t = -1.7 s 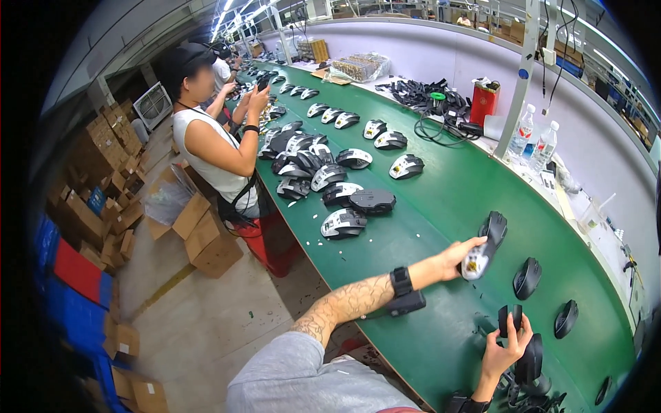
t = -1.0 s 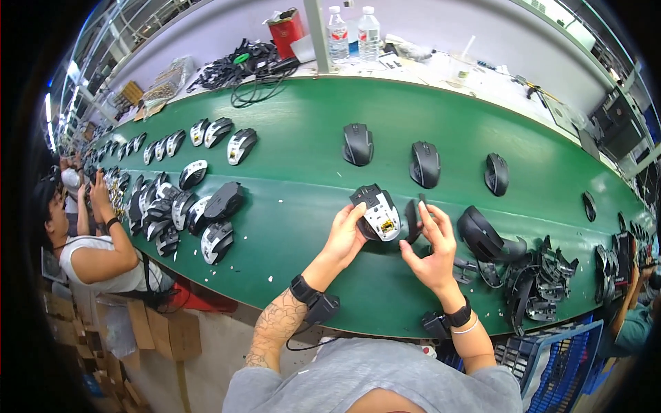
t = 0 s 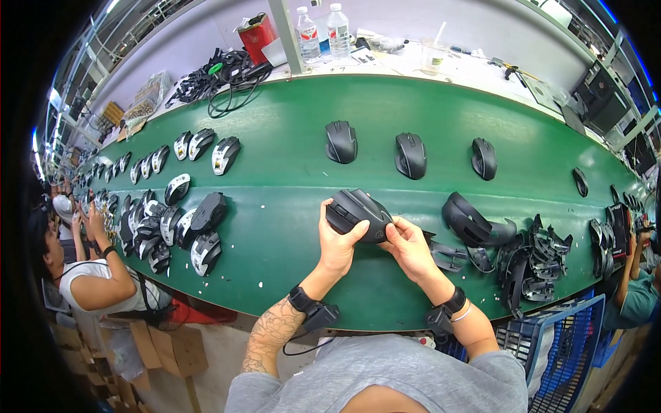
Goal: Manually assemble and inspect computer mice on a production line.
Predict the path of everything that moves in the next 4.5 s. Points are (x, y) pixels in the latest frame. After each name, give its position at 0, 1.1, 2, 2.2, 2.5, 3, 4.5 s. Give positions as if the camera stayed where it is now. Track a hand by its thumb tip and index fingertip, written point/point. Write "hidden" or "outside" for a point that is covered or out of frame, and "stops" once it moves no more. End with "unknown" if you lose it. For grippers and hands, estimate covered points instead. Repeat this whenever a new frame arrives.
computer mouse: (358, 216) (353, 208) (300, 151) (313, 156) stops
computer mouse: (225, 155) (225, 155) (225, 155) (225, 155) (225, 155) (225, 155) (353, 206)
black mouse top cover: hidden hidden (411, 239) (395, 257) (386, 258) (385, 275) (389, 221)
left hand: (368, 222)/(346, 198) (324, 195)/(344, 192) (296, 151)/(278, 134) (342, 191)/(339, 184) (344, 229)/(362, 232) (373, 270)/(380, 265) (341, 203)/(349, 195)
right hand: (390, 223)/(377, 220) (400, 226)/(414, 210) (401, 251)/(404, 213) (385, 273)/(401, 253) (389, 285)/(416, 260) (385, 288)/(391, 254) (379, 245)/(400, 204)

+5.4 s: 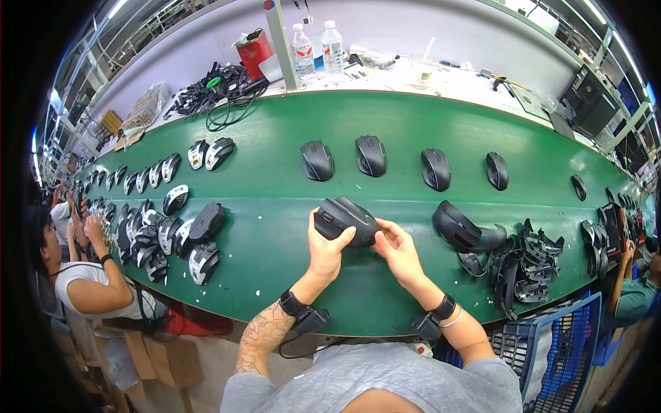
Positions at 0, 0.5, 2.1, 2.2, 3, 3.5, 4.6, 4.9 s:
computer mouse: (346, 222) (349, 224) (315, 192) (307, 190) (243, 267) stops
black mouse top cover: (452, 223) (452, 223) (441, 226) (441, 226) (444, 233) (331, 317) (367, 250) (381, 256)
left hand: (356, 229)/(335, 209) (357, 231)/(341, 209) (308, 196)/(310, 211) (298, 190)/(300, 204) (311, 211)/(302, 204) (353, 248)/(371, 262) (353, 236)/(354, 233) (307, 193)/(291, 176)
right hand: (371, 237)/(373, 218) (379, 233)/(375, 230) (424, 229)/(431, 205) (435, 230)/(441, 206) (449, 244)/(445, 223) (349, 322)/(328, 315) (367, 263)/(367, 235) (375, 272)/(383, 248)

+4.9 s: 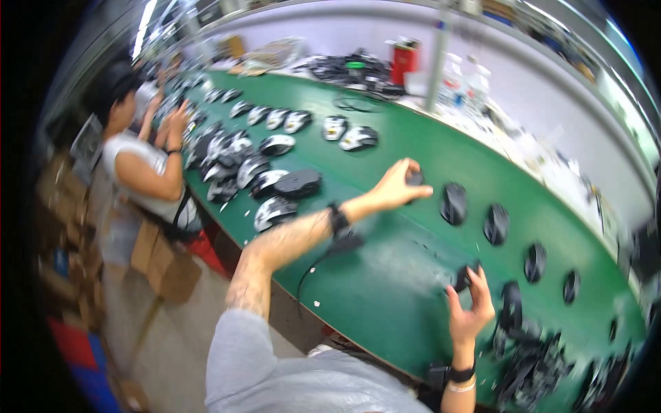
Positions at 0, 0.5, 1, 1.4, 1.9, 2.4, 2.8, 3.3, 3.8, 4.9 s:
computer mouse: (358, 137) (378, 153) (443, 251) (445, 283) (449, 284) (445, 286) (446, 273) (446, 273) (442, 275) (418, 153)
black mouse top cover: (467, 277) (479, 292) (473, 289) (452, 279) (453, 281) hidden hidden hidden hidden hidden
left hand: (428, 192)/(418, 170) (386, 166)/(365, 140) (431, 232)/(451, 237) (440, 264)/(445, 256) (434, 265)/(435, 258) (455, 287)/(447, 267) (453, 281)/(446, 251) (450, 281)/(452, 260) (434, 252)/(449, 262) (417, 145)/(410, 125)
right hand: (451, 288)/(471, 272) (469, 306)/(478, 293) (457, 307)/(485, 282) (437, 310)/(465, 286) (442, 305)/(467, 283) (442, 305)/(464, 280) (469, 291)/(459, 285) (465, 293)/(464, 293) (457, 294)/(461, 294) (476, 262)/(481, 253)

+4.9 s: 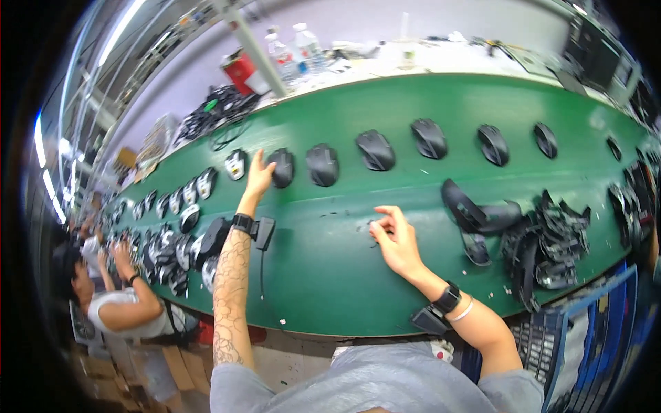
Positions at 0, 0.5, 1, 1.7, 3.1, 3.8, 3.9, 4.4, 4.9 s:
computer mouse: (280, 167) (292, 174) stops
computer mouse: (237, 163) (237, 163) (237, 163) (237, 163) (338, 219) (364, 227) (368, 228) (372, 230) (361, 222)
black mouse top cover: (462, 204) (474, 202) (423, 165) (370, 241) (379, 237) (355, 231) (355, 229) (355, 232) hidden
left hand: (275, 161)/(262, 149) (455, 199)/(480, 188) (418, 174)/(426, 153) (358, 240)/(365, 248) (298, 217)/(317, 207) (325, 221)/(343, 210) (328, 225)/(349, 214) (366, 241)/(349, 226) (351, 231)/(341, 211)
right hand: (374, 225)/(377, 212) (376, 220)/(375, 213) (384, 212)/(391, 194) (361, 256)/(375, 219) (383, 251)/(373, 236) (355, 259)/(367, 220) (354, 256)/(368, 220) (360, 258)/(364, 225) (378, 229)/(369, 235)

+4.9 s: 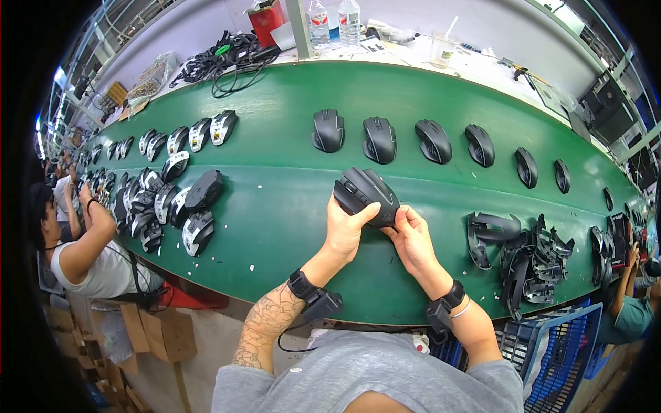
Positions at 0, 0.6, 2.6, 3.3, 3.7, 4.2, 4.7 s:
computer mouse: (366, 197) (367, 201) (299, 146) stops
computer mouse: (223, 127) (223, 127) (223, 127) (223, 127) (223, 127) (236, 123) (290, 107)
black mouse top cover: (498, 226) (498, 226) (499, 233) (398, 206) (388, 215) (404, 202) (404, 199)
left hand: (381, 205)/(368, 181) (338, 179)/(360, 178) (373, 255)/(367, 239) (372, 195)/(388, 201) (368, 193)/(379, 206) (250, 131)/(220, 125) (293, 110)/(294, 122)
right hand: (405, 207)/(390, 213) (398, 207)/(390, 214) (500, 246)/(505, 227) (398, 219)/(405, 184) (386, 239)/(396, 190) (400, 222)/(404, 194) (404, 224)/(407, 193)

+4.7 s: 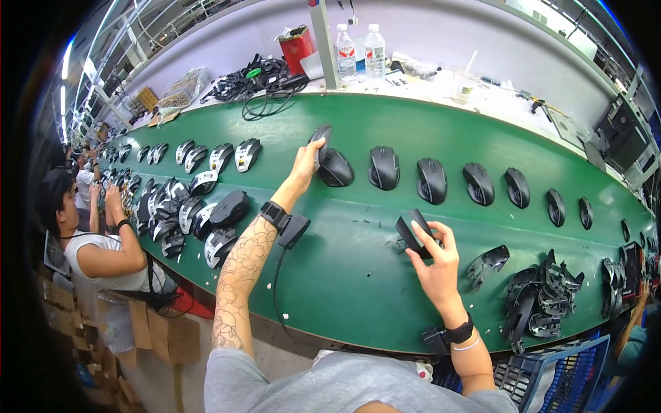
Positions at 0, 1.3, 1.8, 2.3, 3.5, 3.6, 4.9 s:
computer mouse: (319, 145) (395, 234) (393, 235) (390, 233) (382, 229) (383, 227) (334, 151)
black mouse top cover: (415, 233) (395, 231) (393, 233) (391, 232) hidden hidden hidden
black mouse top cover: (487, 264) (487, 264) (487, 264) (487, 264) (487, 264) (487, 264) (458, 249)
left hand: (322, 145)/(322, 155) (368, 227)/(383, 222) (395, 240)/(382, 222) (376, 227)/(382, 219) (355, 210)/(373, 213) (357, 210)/(374, 214) (401, 209)/(402, 210)
right hand: (413, 256)/(417, 228) (391, 253)/(411, 223) (391, 254)/(406, 223) (385, 257)/(399, 223) (404, 234)/(402, 227) (406, 232)/(403, 224) (479, 232)/(476, 223)

